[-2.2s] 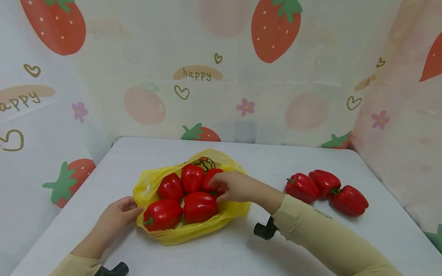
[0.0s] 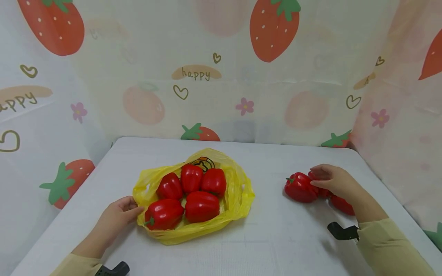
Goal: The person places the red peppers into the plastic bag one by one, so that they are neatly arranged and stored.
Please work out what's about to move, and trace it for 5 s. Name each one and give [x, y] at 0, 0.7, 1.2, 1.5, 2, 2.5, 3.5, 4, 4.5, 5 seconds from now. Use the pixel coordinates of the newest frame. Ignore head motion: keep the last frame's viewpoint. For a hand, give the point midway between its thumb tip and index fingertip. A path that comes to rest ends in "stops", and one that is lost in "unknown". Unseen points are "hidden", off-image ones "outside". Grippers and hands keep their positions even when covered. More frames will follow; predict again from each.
red bell pepper: [301, 188] [300, 188] [297, 191] [295, 190] [292, 189] [292, 188] [260, 164] [234, 163] [219, 161] [210, 164]
right hand: [301, 173] [299, 179] [295, 186] [293, 186] [291, 185] [292, 183] [261, 164] [235, 162] [219, 161] [212, 162]

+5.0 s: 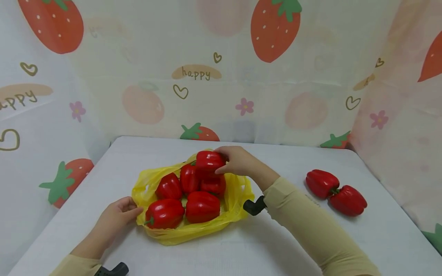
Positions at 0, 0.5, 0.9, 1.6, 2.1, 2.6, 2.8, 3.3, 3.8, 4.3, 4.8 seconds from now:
right hand: [211, 162] [207, 161] [209, 160] [214, 156] [227, 154] [254, 155] [268, 157] [306, 165] [334, 177] [344, 185] [340, 192]

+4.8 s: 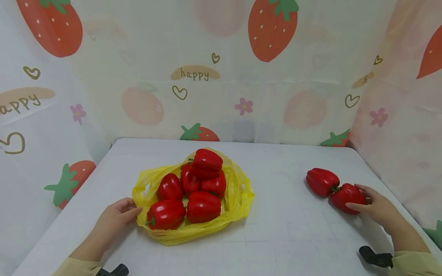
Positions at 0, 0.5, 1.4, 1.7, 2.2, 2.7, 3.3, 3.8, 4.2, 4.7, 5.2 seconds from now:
red bell pepper: [347, 199] [348, 199] [350, 199] [353, 194] [339, 179] [301, 167] [251, 167] [222, 178] [211, 181] [198, 183] [185, 181]
right hand: [340, 190] [340, 193] [345, 195] [347, 191] [332, 176] [297, 164] [251, 165] [222, 174] [212, 178] [200, 178] [189, 178]

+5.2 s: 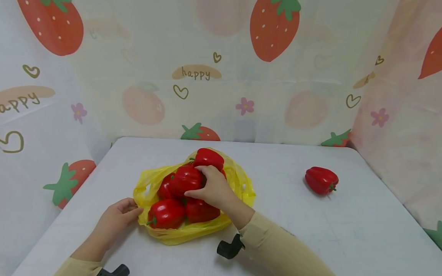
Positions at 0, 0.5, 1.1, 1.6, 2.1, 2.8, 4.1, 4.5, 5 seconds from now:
right hand: [190, 177] [188, 177] [191, 179] [197, 173] [215, 164] [258, 149] [320, 163] [320, 170] [316, 174]

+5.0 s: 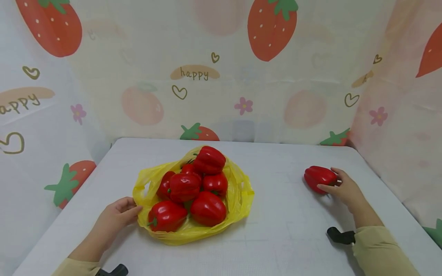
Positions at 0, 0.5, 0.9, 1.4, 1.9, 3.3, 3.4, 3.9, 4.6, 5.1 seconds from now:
red bell pepper: [320, 179] [320, 179] [320, 178] [312, 164] [279, 160] [218, 175] [217, 175] [215, 177] [216, 181] [218, 181]
right hand: [315, 173] [315, 175] [316, 173] [308, 160] [278, 158] [220, 171] [219, 172] [217, 173] [218, 178] [220, 178]

